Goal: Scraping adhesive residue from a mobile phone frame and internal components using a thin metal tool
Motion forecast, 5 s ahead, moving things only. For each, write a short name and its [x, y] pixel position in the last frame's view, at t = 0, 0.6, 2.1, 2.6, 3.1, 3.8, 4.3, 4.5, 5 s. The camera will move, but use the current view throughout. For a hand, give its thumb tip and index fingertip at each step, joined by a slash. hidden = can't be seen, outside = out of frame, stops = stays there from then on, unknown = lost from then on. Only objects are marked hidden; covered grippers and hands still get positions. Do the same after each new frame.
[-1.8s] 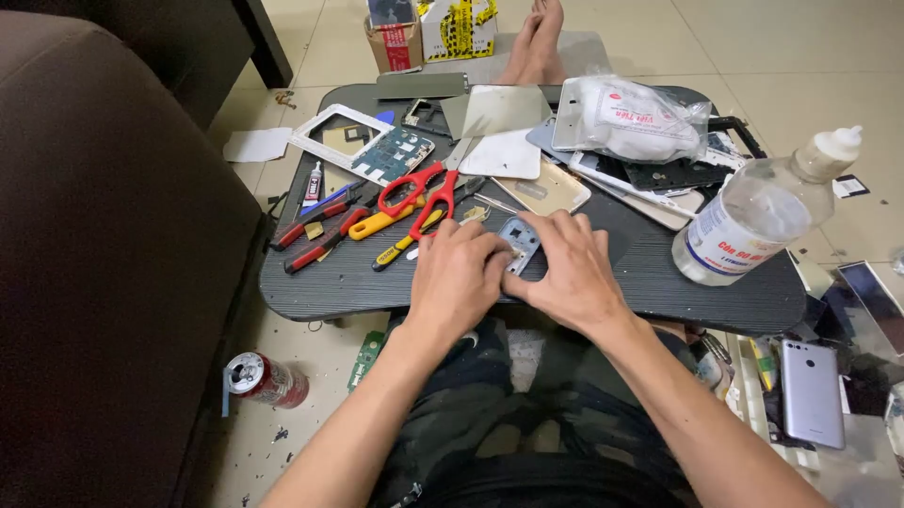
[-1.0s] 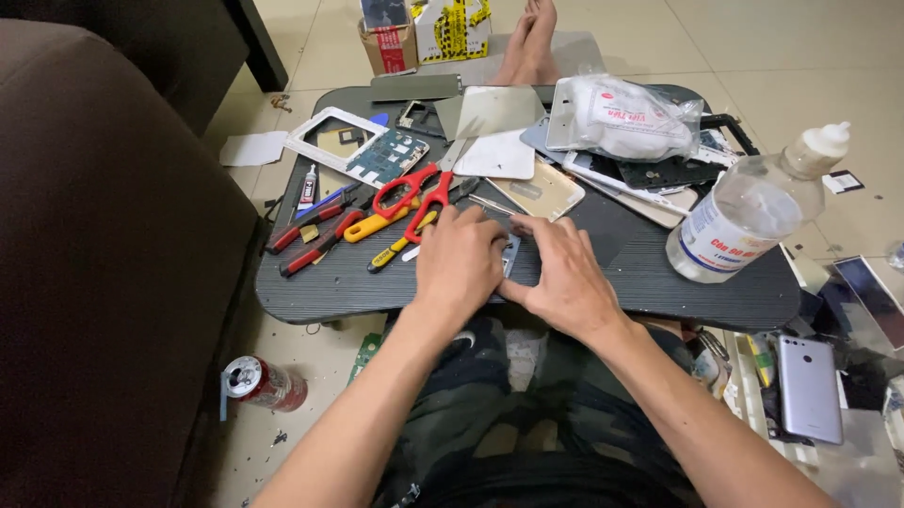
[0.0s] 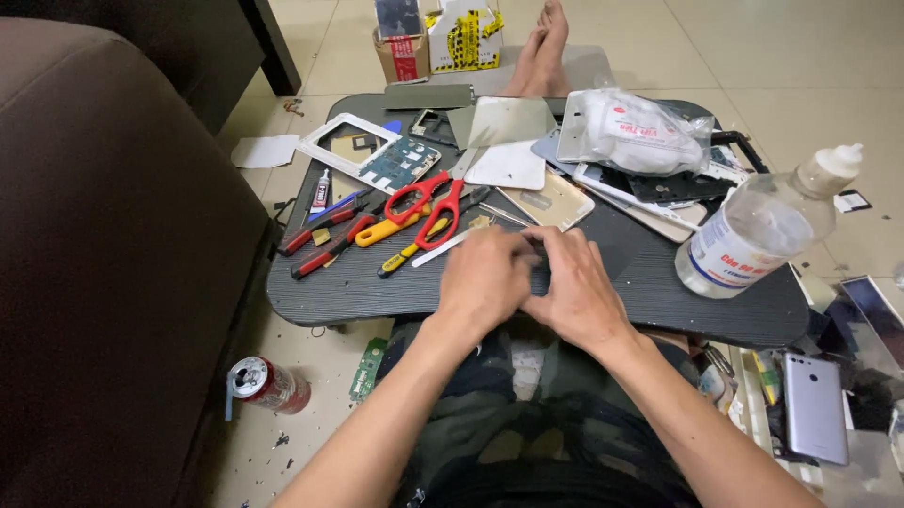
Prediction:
blue-gray phone frame: [535, 262] [535, 260] [506, 261] [504, 260] [503, 261] [501, 260] [505, 261] [503, 262] [518, 273]
left hand: [523, 263]/[527, 262] [513, 259]/[515, 248] [497, 275]/[499, 274] [492, 273]/[494, 280] [485, 274]/[488, 277] [492, 277]/[495, 279] [480, 261]/[480, 259] [478, 264]/[476, 264] [498, 249]/[497, 248]
right hand: [514, 296]/[526, 236] [517, 297]/[528, 232] [509, 286]/[516, 251] [504, 290]/[515, 250] [504, 290]/[515, 250] [505, 289]/[513, 250] [505, 287]/[515, 250] [507, 287]/[516, 252] [506, 291]/[521, 257]

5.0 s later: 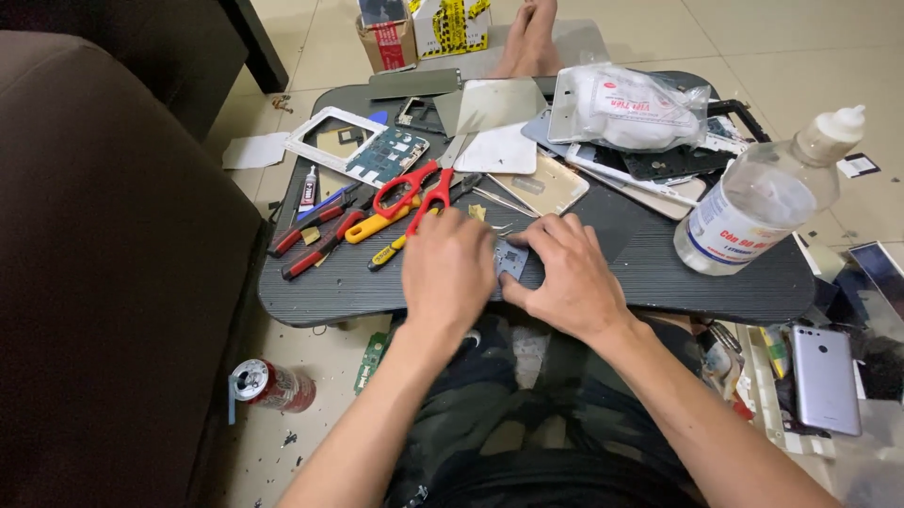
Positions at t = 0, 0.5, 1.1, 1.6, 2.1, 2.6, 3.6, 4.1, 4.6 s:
blue-gray phone frame: [508, 260] [504, 257] [512, 228] [515, 223] [515, 230] [515, 227] [520, 226] [570, 192] [552, 205]
small crumpled tan wad: hidden hidden [453, 241] [459, 251] hidden hidden hidden [492, 255] [492, 249]
left hand: [486, 237]/[485, 236] [479, 245]/[476, 243] [452, 240]/[457, 234] [458, 254]/[460, 240] [499, 247]/[505, 242] [506, 253]/[509, 247] [500, 241]/[504, 239] [484, 251]/[492, 243] [482, 227]/[482, 216]
right hand: [498, 279]/[511, 243] [496, 278]/[514, 231] [527, 247]/[529, 244] [528, 243]/[541, 259] [522, 244]/[547, 273] [522, 242]/[548, 271] [525, 240]/[547, 267] [569, 209]/[590, 188] [556, 220]/[571, 204]

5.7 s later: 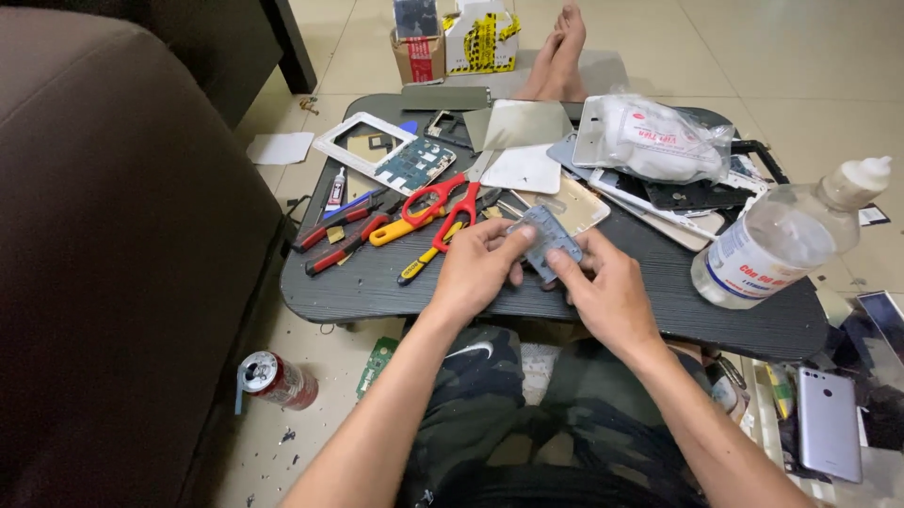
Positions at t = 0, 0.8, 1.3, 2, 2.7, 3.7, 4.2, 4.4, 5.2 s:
blue-gray phone frame: [545, 241] [546, 250] [545, 252] [558, 252] [540, 272] stops
left hand: [531, 234]/[532, 241] [532, 234]/[533, 241] [524, 252]/[525, 234] [523, 287]/[527, 254] [515, 279]/[519, 275] [519, 288]/[525, 284] [522, 284]/[525, 283] [525, 293]/[532, 292] [528, 289]/[533, 288]
right hand: [549, 253]/[554, 266] [550, 257]/[551, 291] [552, 256]/[551, 288] [573, 253]/[577, 233] [550, 272]/[544, 255] [546, 272]/[545, 259] [544, 274]/[545, 260] [548, 272]/[545, 258] [540, 270]/[545, 261]

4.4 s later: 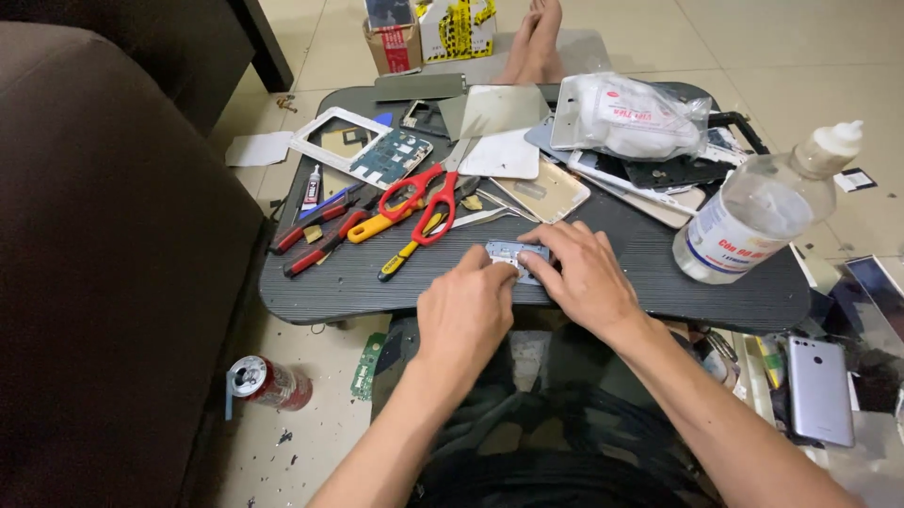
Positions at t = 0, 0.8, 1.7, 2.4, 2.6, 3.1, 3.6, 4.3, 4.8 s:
curved metal tweezers: [476, 217] [476, 217] [476, 217] [486, 266] [483, 282] [500, 281] [506, 278] stops
left hand: [503, 280]/[511, 278] [506, 276]/[512, 275] [473, 224]/[467, 207] [491, 273]/[479, 252] [501, 289]/[490, 273] [499, 288]/[494, 286] [499, 291]/[497, 292] [501, 288]/[495, 293] [503, 284]/[497, 288]
right hand: [526, 257]/[523, 243] [518, 255]/[523, 246] [538, 247]/[540, 229] [526, 277]/[536, 235] [526, 275]/[532, 238] stops

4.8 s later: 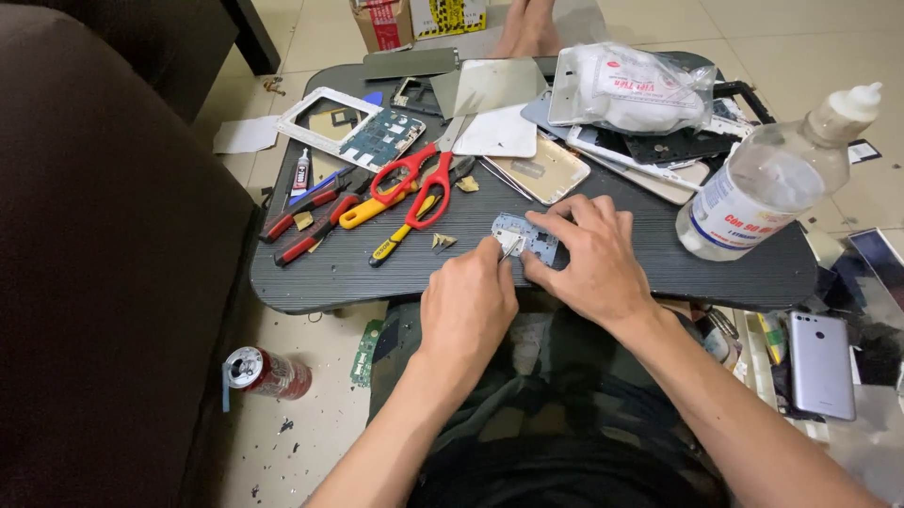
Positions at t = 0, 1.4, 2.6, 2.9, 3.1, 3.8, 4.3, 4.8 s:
curved metal tweezers: [506, 253] [499, 227] stops
left hand: [501, 265]/[496, 268] [484, 225]/[492, 214] [497, 229]/[486, 225] [494, 229]/[485, 224] [496, 230]/[485, 227] stops

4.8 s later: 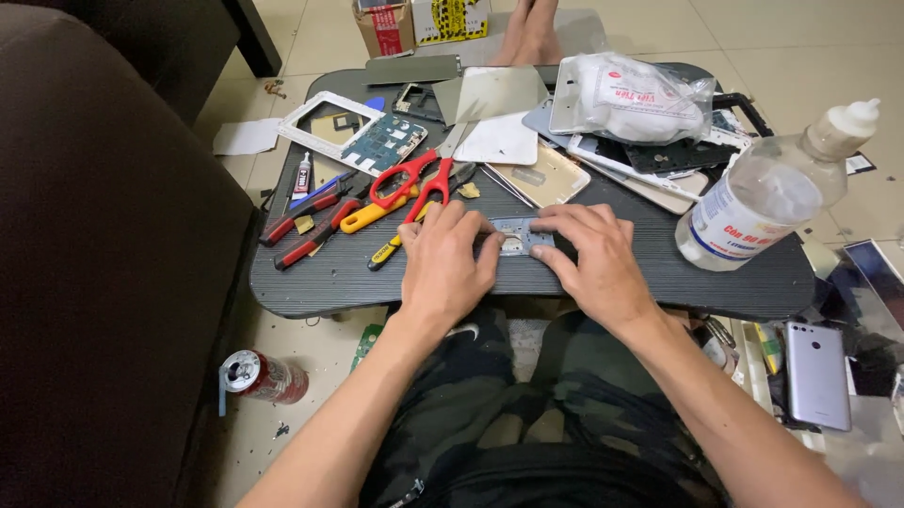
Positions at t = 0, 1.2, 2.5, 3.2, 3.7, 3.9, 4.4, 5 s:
blue-gray phone frame: [518, 236] [519, 234] [519, 236] [545, 219] [544, 220] [543, 218] [576, 225] [698, 290]
curved metal tweezers: [504, 237] [506, 237] [492, 221] [489, 208] [488, 206] [488, 205] [487, 203] [493, 208]
left hand: [498, 238]/[488, 237] [502, 239]/[494, 237] [487, 221]/[477, 220] [491, 212]/[479, 209] [524, 233]/[524, 230] [531, 240]/[531, 234] [488, 212]/[484, 207] [493, 221]/[485, 215]
right hand: [535, 249]/[530, 226] [537, 248]/[532, 226] [531, 255]/[537, 225] [547, 234]/[560, 253] [546, 231]/[559, 260] [543, 230]/[561, 260] [568, 232]/[577, 262] [679, 316]/[678, 316]

